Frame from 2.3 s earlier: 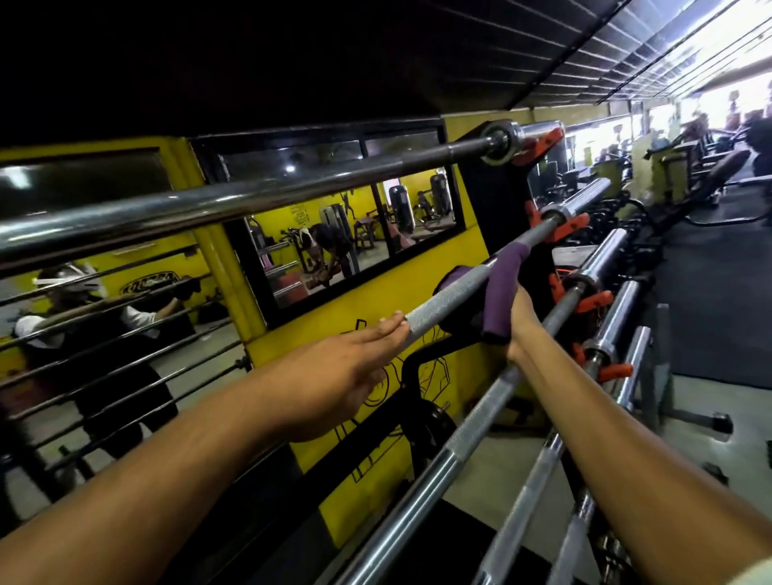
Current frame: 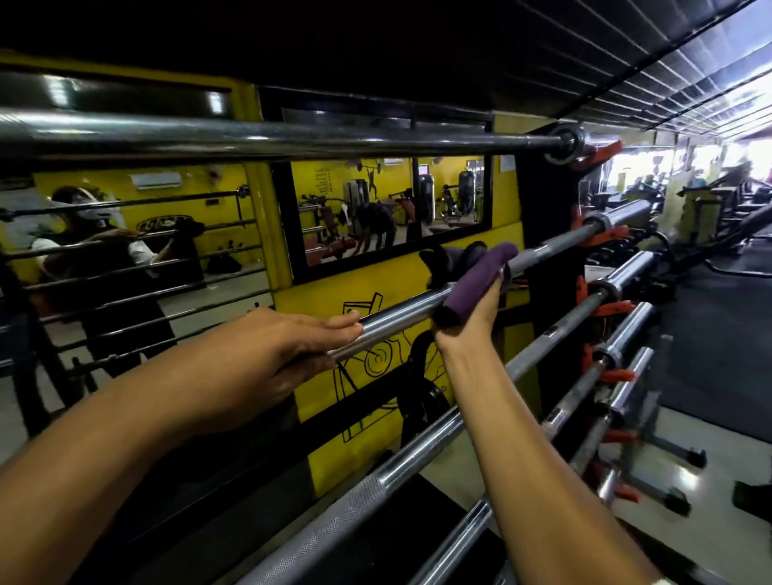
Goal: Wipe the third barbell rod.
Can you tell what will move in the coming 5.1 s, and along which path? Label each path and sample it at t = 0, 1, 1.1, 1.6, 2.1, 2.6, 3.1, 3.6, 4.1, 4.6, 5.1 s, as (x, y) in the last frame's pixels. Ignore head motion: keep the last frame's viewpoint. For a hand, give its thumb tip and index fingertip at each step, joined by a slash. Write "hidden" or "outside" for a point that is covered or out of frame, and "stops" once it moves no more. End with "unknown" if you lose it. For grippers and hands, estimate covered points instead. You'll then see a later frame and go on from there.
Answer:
purple cleaning cloth: (470, 282) (361, 323) (401, 303) (353, 340) (352, 397) (263, 305) outside (224, 356) (215, 380) outside (334, 498)
left hand: (337, 360)/(377, 320) (171, 428)/(240, 383) (175, 427)/(241, 382) (183, 425)/(238, 376) (180, 420)/(235, 374) outside outside outside outside outside outside
right hand: (492, 251)/(463, 269) (401, 293)/(360, 312) (436, 258)/(398, 289) (391, 300)/(354, 327) (370, 342)/(354, 374) (246, 367)/(282, 317) outside/(14, 432) (185, 335)/(241, 346) (222, 408)/(240, 361) outside/(19, 436) (379, 457)/(338, 458)

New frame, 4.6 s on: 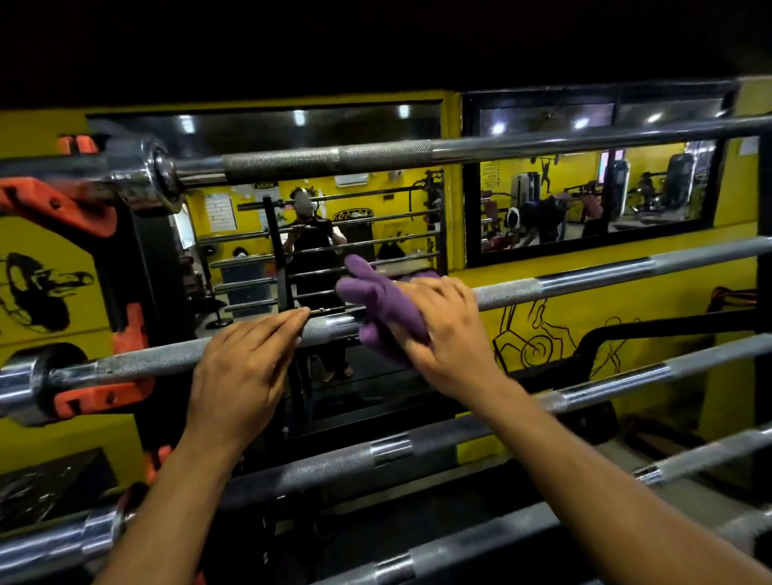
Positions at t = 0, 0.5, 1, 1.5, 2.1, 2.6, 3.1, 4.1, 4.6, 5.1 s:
purple cleaning cloth: (381, 309) (536, 381) (412, 308) (474, 303) (488, 320) (409, 380) (309, 332) (203, 356) (296, 342) (162, 364)
left hand: (292, 345)/(301, 306) (294, 344)/(302, 308) (287, 346)/(301, 308) (289, 346)/(300, 309) (287, 347)/(299, 310) (290, 348)/(302, 309) (95, 360)/(84, 322) (65, 380)/(73, 341) (68, 385)/(78, 346) (63, 548)/(41, 477)
right hand: (394, 322)/(398, 293) (573, 361)/(540, 358) (438, 299)/(418, 303) (506, 274)/(470, 285) (503, 308)/(496, 302) (408, 359)/(415, 376) (303, 328)/(332, 312) (186, 352)/(228, 326) (289, 335)/(304, 305) (171, 379)/(181, 343)

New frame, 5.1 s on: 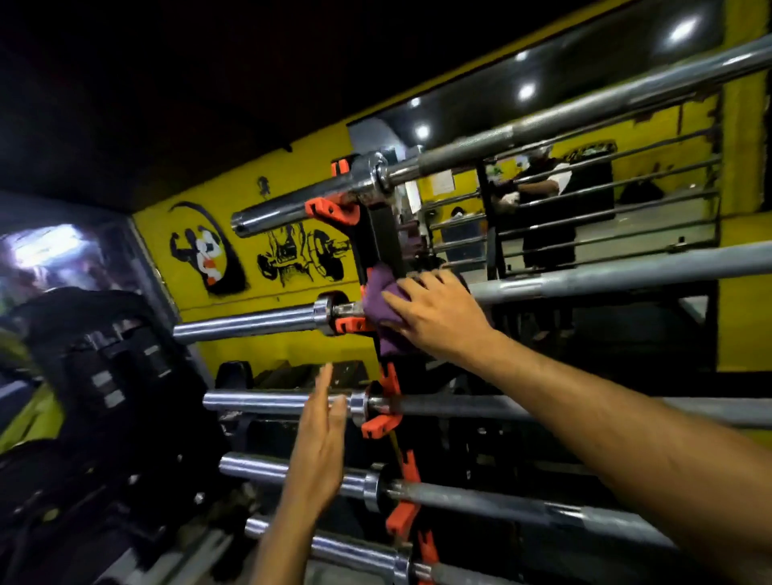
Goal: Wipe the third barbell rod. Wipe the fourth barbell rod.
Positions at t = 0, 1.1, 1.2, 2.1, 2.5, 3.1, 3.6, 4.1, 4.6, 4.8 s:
purple cleaning cloth: (386, 308) hidden hidden outside outside outside outside (522, 319) (488, 323) (506, 323)

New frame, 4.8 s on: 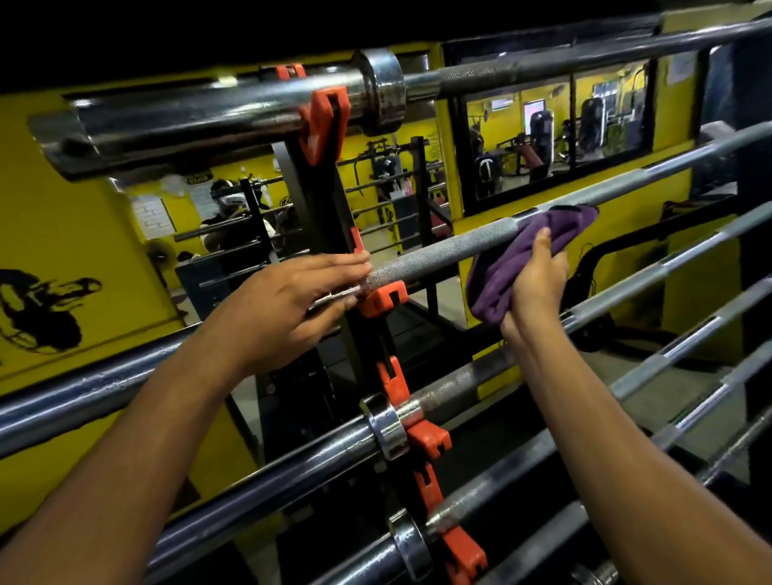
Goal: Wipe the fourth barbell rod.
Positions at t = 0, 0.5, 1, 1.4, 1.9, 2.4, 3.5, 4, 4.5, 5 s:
purple cleaning cloth: (519, 259) (449, 258) (495, 237) (493, 243) (444, 279) (355, 306) (333, 275) (303, 287) (314, 279) (362, 404)
left hand: (353, 298)/(373, 259) (300, 313)/(315, 255) (302, 311)/(315, 253) (303, 319)/(313, 252) (263, 304)/(286, 273) (252, 326)/(274, 289) (219, 347)/(234, 301) (223, 360)/(231, 306) (220, 361)/(220, 327) (214, 349)/(231, 298)
right hand: (543, 234)/(534, 233) (479, 244)/(434, 256) (534, 221)/(502, 220) (535, 223)/(508, 228) (440, 252)/(444, 282) (366, 319)/(381, 306) (258, 268)/(280, 280) (264, 278)/(281, 274) (279, 302)/(266, 251) (376, 378)/(365, 329)

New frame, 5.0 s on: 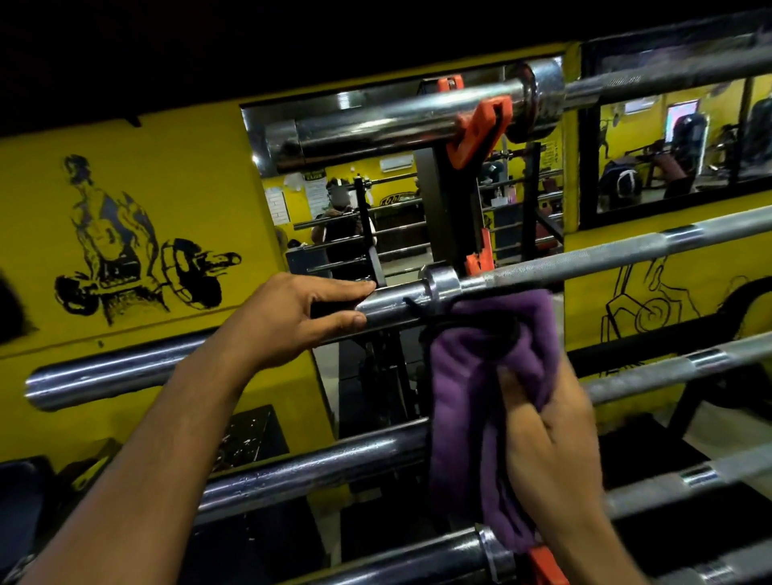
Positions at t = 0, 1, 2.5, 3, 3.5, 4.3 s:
purple cleaning cloth: (489, 392) (455, 376) (387, 397) (317, 565) outside (352, 301)
left hand: (360, 320)/(374, 280) (362, 318)/(375, 282) (314, 338)/(337, 286) (272, 567)/(310, 505) (177, 567)/(224, 504) (171, 382)/(191, 330)
right hand: (502, 372)/(503, 323) (451, 361)/(443, 348) (435, 351)/(422, 342) (321, 484)/(346, 458) outside/(209, 539) (320, 299)/(359, 286)

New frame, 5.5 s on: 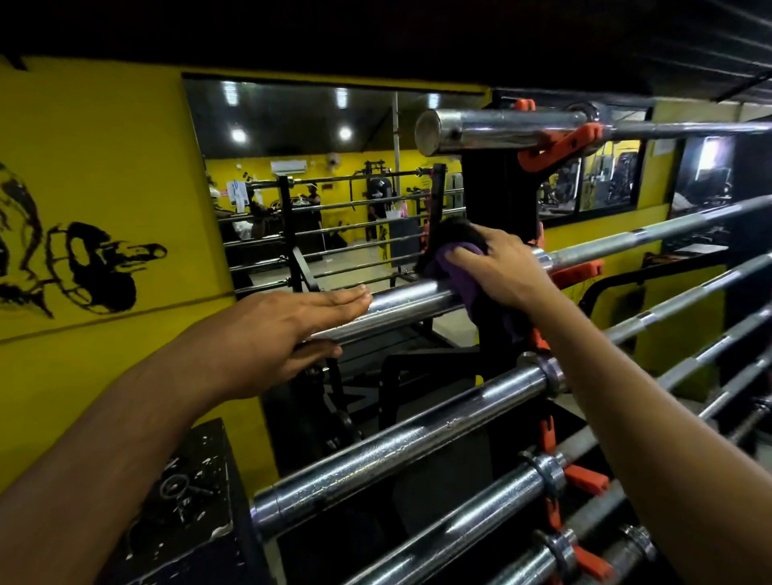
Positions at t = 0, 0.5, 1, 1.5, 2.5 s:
purple cleaning cloth: (458, 265) (494, 331) (453, 312) (458, 306) (336, 338)
left hand: (346, 346)/(383, 287) (344, 349)/(385, 294) (344, 348)/(383, 292) (342, 348)/(379, 292) (191, 398)/(223, 337)
right hand: (447, 256)/(444, 245) (557, 303)/(503, 296) (516, 289)/(485, 286) (497, 297)/(474, 306) (320, 320)/(337, 286)

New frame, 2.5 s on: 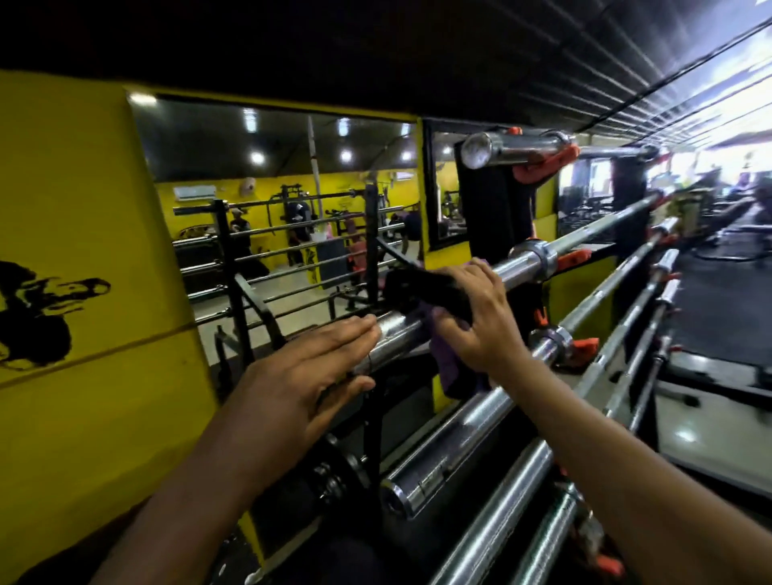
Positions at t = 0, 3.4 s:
purple cleaning cloth: (440, 323) (334, 354)
left hand: (369, 383)/(381, 325) (464, 284)/(484, 262)
right hand: (431, 308)/(426, 280) (324, 330)/(326, 330)

